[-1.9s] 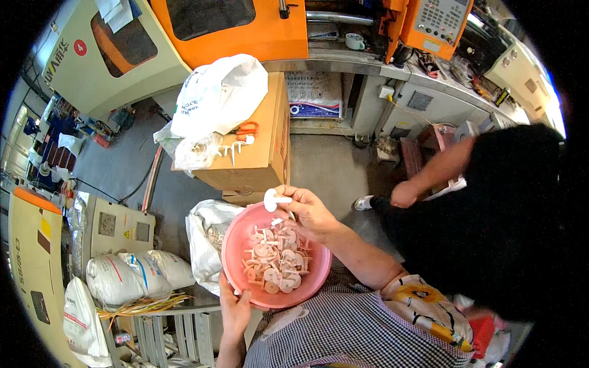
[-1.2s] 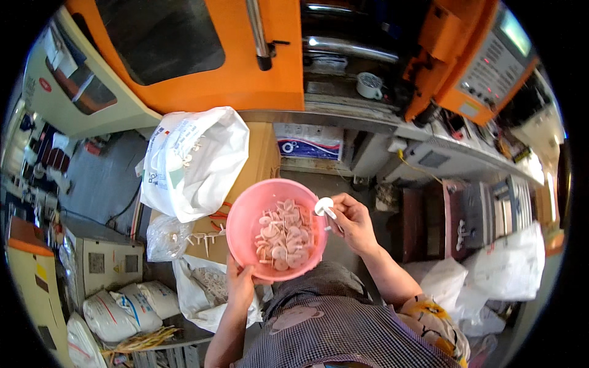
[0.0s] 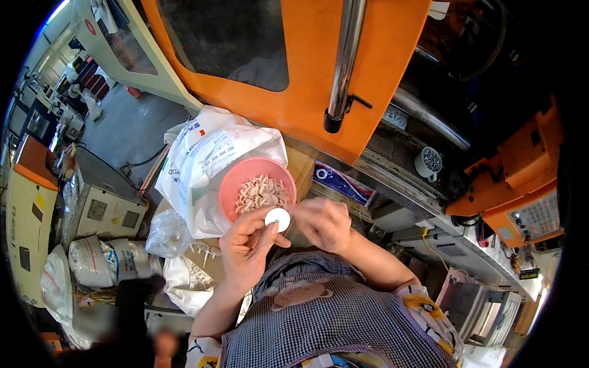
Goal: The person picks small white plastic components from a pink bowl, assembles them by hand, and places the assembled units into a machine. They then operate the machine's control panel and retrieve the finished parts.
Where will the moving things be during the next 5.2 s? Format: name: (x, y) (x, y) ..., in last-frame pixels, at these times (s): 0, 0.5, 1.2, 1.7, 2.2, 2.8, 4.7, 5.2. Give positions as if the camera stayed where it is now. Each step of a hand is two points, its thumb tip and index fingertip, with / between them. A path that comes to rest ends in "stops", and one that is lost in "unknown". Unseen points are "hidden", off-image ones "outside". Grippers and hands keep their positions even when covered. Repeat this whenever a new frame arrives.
white plastic disc with stem: (277, 220) (310, 217) (306, 206) (311, 202) (305, 197) (304, 199) hidden hidden
left hand: (274, 227)/(274, 208) (300, 218)/(305, 212) (298, 214)/(303, 201) (262, 205)/(266, 196) (287, 205)/(288, 198) (292, 204)/(293, 199) (210, 167)/(206, 166) (264, 215)/(272, 203)
right hand: (304, 221)/(296, 205) (320, 220)/(314, 214) (324, 206)/(315, 201) (311, 216)/(310, 172) (308, 211)/(315, 157) (319, 191)/(315, 162) (302, 224)/(301, 218) (300, 230)/(299, 224)

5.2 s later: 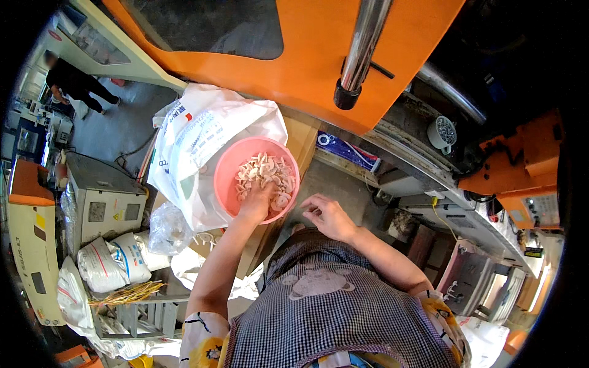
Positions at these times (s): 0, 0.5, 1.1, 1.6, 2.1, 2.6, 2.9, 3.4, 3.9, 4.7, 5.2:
handful of white plastic parts: hidden (245, 183) (247, 197) (250, 205) (269, 212) (280, 210) (279, 202) (278, 199) (285, 198) (317, 205) (324, 197)
white plastic disc with stem: hidden hidden hidden (258, 190) (282, 197) (301, 191) (315, 172) (324, 171) (329, 188) (341, 176) (363, 172)
left hand: (266, 196)/(274, 182) (253, 185)/(254, 179) (242, 187)/(253, 183) (246, 199)/(251, 200) (270, 207)/(272, 209) (287, 201)/(289, 203) (272, 188)/(287, 185) (261, 185)/(301, 177) (270, 186)/(309, 181) (303, 177)/(349, 195) (308, 182)/(347, 201)
right hand: (308, 214)/(306, 207) (308, 205)/(305, 198) (261, 190)/(257, 181) (275, 190)/(269, 193) (301, 200)/(292, 198) (310, 205)/(301, 183) (326, 174)/(312, 159) (335, 160)/(326, 155) (334, 171)/(332, 174) (349, 168)/(343, 174) (370, 161)/(367, 170)

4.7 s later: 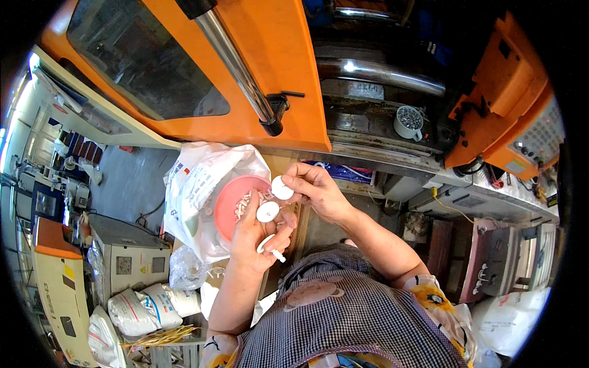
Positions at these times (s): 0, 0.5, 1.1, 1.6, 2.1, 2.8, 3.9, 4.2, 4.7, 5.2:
handful of white plastic parts: (267, 213) (272, 206) (286, 203) (295, 190) (302, 185) (305, 188) (278, 174) (276, 183) (284, 210) (210, 216)
white plastic disc with stem: (283, 187) (303, 180) (312, 188) (319, 191) (327, 196) (328, 193) (348, 193) (351, 189) (312, 201) (294, 206)
left hand: (254, 194)/(289, 199) (259, 198)/(290, 205) (273, 192)/(303, 206) (284, 196)/(289, 196) (287, 191)/(293, 191) (296, 189)/(305, 190) (269, 184)/(274, 177) (271, 187)/(272, 182) (276, 205)/(280, 202) (205, 217)/(206, 214)
right hand: (286, 179)/(284, 185) (306, 169)/(307, 177) (292, 200)/(296, 197) (302, 196)/(305, 197) (313, 189)/(312, 196) (314, 183)/(313, 192) (325, 189)/(326, 185) (328, 186)/(328, 181) (294, 201)/(292, 197) (288, 191)/(285, 206)

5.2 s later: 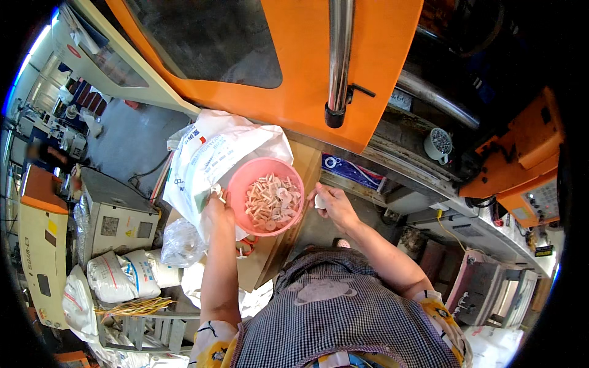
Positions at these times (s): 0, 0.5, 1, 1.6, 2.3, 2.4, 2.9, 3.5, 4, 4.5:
pink plastic bowl: (266, 196) (266, 196) (269, 197) (385, 234) (477, 299) (486, 299) (497, 291) (503, 292) stops
white plastic disc with stem: (319, 201) (273, 193) hidden hidden hidden hidden hidden hidden hidden hidden
white runner with four discs: (460, 306) (460, 306) (460, 306) (460, 306) (460, 306) (460, 306) (460, 306) (454, 303) (477, 259) (427, 267)
left hand: (213, 192)/(215, 189) (216, 180)/(214, 177) (250, 223)/(241, 211) (258, 192)/(258, 186) (358, 223)/(349, 214) (374, 230)/(366, 221) (383, 250)/(375, 245) (401, 261)/(394, 253) (468, 266)/(466, 261) (422, 286)/(421, 286)
right hand: (317, 185)/(309, 199) (273, 185)/(269, 190) (298, 198)/(311, 185) (402, 260)/(407, 250) (466, 312)/(462, 311) (477, 306)/(471, 309) (486, 302)/(483, 304) (452, 307)/(453, 305) (480, 263)/(479, 256) (427, 264)/(421, 259)

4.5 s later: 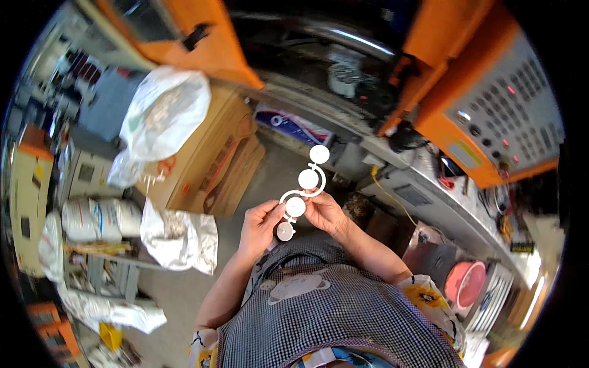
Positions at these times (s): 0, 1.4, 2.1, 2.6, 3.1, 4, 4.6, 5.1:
small metal inserts: hidden hidden hidden hidden (305, 52) (283, 33) (274, 33) (276, 33)
left hand: (285, 207)/(291, 211) (187, 158)/(187, 153) (178, 37)/(159, 38) (179, 43)/(157, 38) (306, 45)/(317, 50) (287, 24)/(296, 26) (278, 24)/(286, 25) (279, 24)/(287, 25)
right hand: (311, 194)/(303, 186) (284, 145)/(287, 137) (346, 91)/(345, 82) (348, 87)/(350, 85) (309, 55)/(309, 50) outside outside outside

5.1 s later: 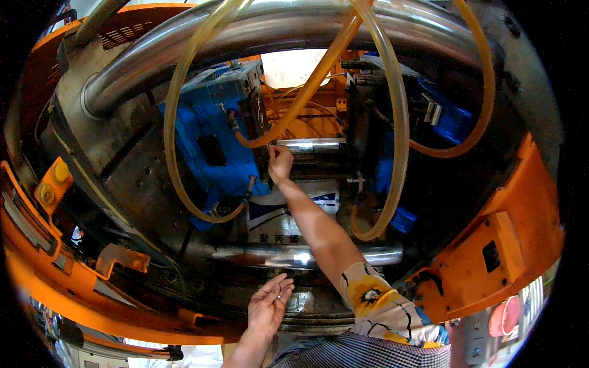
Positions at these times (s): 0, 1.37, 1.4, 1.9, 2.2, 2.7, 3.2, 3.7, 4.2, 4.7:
small metal inserts: (278, 296) (263, 275) (259, 275) (268, 296) (264, 300) (265, 299) (259, 280) (261, 275) (266, 302) (261, 304)
left hand: (276, 284)/(283, 276) (250, 260)/(267, 264) (248, 259)/(266, 261) (258, 278)/(272, 281) (255, 283)/(268, 285) (260, 284)/(269, 281) (253, 266)/(260, 264) (248, 263)/(264, 260) (256, 287)/(271, 283) (252, 289)/(267, 285)
right hand: (271, 148)/(272, 149) (270, 255)/(270, 251) (270, 248)/(270, 245) (273, 139)/(274, 137) (273, 135)/(271, 127) (271, 142)/(272, 127) (256, 255)/(252, 247) (264, 245)/(262, 242) (266, 117)/(268, 117) (264, 114)/(267, 114)

